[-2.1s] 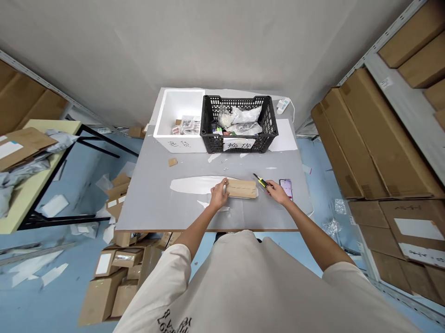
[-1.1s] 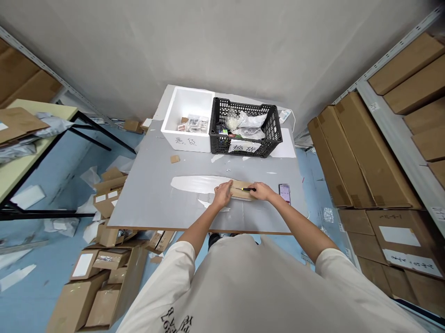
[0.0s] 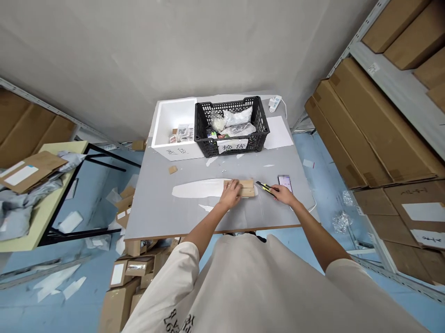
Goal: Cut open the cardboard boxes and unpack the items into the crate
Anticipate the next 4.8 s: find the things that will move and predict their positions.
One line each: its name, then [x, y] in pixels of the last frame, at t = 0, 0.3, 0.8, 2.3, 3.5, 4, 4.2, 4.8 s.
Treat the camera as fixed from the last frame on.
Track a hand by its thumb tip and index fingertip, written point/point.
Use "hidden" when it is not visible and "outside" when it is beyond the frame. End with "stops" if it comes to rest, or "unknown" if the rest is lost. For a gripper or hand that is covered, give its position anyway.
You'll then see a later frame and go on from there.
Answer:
small brown cardboard box: [241, 189] [240, 188] [240, 188] [239, 188] [239, 190] [236, 188] [232, 189] [230, 189]
black and yellow utility knife: [266, 188] [265, 191] [265, 191] [265, 192] [244, 180] [248, 190] [245, 195] [257, 188]
left hand: [240, 197]/[242, 188] [241, 197]/[245, 189] [240, 196]/[245, 185] [239, 196]/[244, 185] [233, 198]/[238, 190] [236, 193]/[235, 188] [236, 194]/[231, 187] [230, 204]/[240, 190]
right hand: [270, 190]/[269, 191] [268, 192]/[267, 194] [267, 192]/[266, 194] [266, 192]/[266, 194] [249, 181]/[248, 184] [250, 189]/[250, 193] [245, 192]/[246, 196] [258, 187]/[258, 190]

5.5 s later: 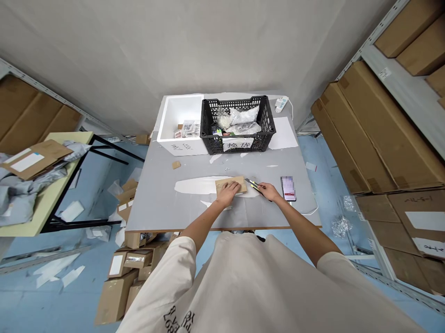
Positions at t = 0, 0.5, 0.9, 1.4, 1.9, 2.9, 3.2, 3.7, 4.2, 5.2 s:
black and yellow utility knife: [256, 186] [261, 197] [274, 185] [271, 185] [269, 188] stops
left hand: [230, 195]/[242, 186] [233, 193]/[242, 187] [231, 193]/[235, 186] [224, 194]/[226, 188] [221, 193]/[224, 188] [219, 199]/[218, 190] [220, 199]/[219, 190] [220, 199]/[224, 193] [216, 197]/[220, 179] [217, 200]/[219, 179]
right hand: [258, 187]/[257, 189] [262, 197]/[262, 201] [277, 188]/[276, 188] [270, 192]/[273, 188] [248, 185]/[244, 184] [243, 179]/[242, 176] [240, 180]/[241, 178] [236, 187]/[238, 179] [248, 190]/[242, 179] [223, 193]/[218, 193]

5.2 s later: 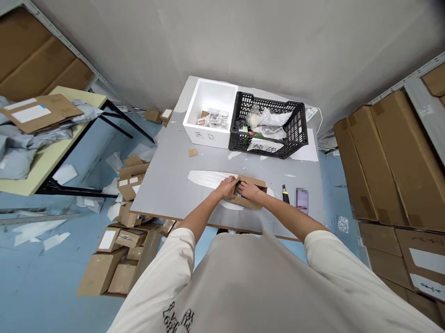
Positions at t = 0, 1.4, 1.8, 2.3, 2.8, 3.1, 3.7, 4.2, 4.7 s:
small brown cardboard box: [248, 192] [247, 192] [248, 191] [250, 190] [231, 173] [212, 168] [208, 170] stops
small blue and purple product pack: [240, 190] hidden [274, 194] [277, 196] stops
left hand: [236, 200]/[240, 179] [238, 200]/[242, 179] [240, 195]/[235, 177] [240, 203]/[243, 184] [220, 187]/[219, 169] [201, 182]/[199, 167] [228, 188]/[231, 174] [267, 200]/[270, 193] [278, 200]/[270, 186]

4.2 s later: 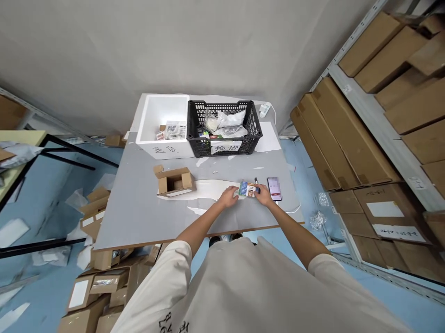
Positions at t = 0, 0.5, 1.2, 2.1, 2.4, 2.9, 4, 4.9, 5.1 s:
small blue and purple product pack: [247, 191] [249, 188] [234, 194] [235, 192] [234, 192] [233, 195] [231, 171] [209, 133] [209, 133]
left hand: [237, 196]/[240, 188] [249, 193]/[241, 182] [230, 201]/[224, 190] [228, 198]/[229, 193] [231, 196]/[226, 187] [229, 200]/[224, 189] [222, 172]/[218, 169] [213, 156]/[207, 146] [213, 160]/[208, 151]
right hand: [255, 192]/[254, 186] [255, 193]/[257, 184] [243, 195]/[244, 189] [243, 196]/[242, 192] [241, 193]/[242, 185] [241, 198]/[243, 187] [236, 169]/[240, 170] [228, 152]/[230, 145] [230, 157]/[229, 152]

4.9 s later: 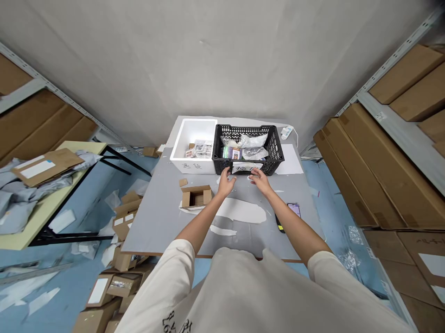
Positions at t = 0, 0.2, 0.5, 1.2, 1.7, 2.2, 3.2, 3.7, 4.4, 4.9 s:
small brown cardboard box: [196, 197] [196, 197] [196, 197] [199, 197] [204, 196] [189, 199] [98, 270] hidden hidden hidden
small taped cardboard box: [124, 285] [124, 285] [124, 285] [124, 285] [124, 285] [124, 285] [124, 285] [124, 285] [120, 289] [82, 300]
left hand: [235, 177]/[230, 167] [235, 181]/[231, 172] [231, 195]/[225, 186] [189, 216]/[182, 208] [183, 207]/[178, 201] [166, 217]/[162, 215] outside outside [118, 301]/[111, 302] [73, 325]/[66, 320]
right hand: [249, 176]/[251, 169] [251, 180]/[251, 175] [245, 189]/[244, 185] [214, 207]/[214, 199] [199, 202]/[205, 196] [189, 206]/[193, 201] [65, 299]/[67, 289] [86, 311]/[87, 309] [112, 301]/[111, 293] unknown

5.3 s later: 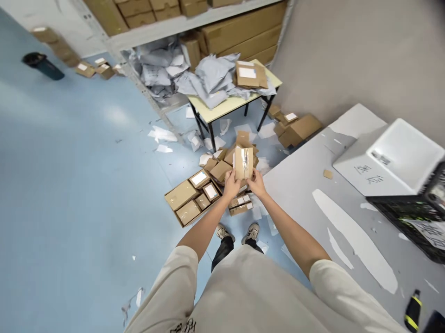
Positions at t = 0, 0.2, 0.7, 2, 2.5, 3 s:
small taped cardboard box: [243, 163] [273, 167] [298, 178] hidden hidden [269, 176]
small cardboard box with white label: [199, 179] [199, 179] [199, 179] [200, 177] [201, 176] [205, 168]
left hand: [238, 180]/[238, 168] [266, 183]/[269, 171] [284, 185]/[285, 177] [193, 185]/[192, 182] [196, 180]/[193, 178] [195, 176]/[192, 168]
right hand: [243, 179]/[246, 168] [277, 184]/[281, 174] [300, 188]/[305, 178] [205, 179]/[205, 176] [204, 177]/[205, 171] [208, 173]/[210, 166]

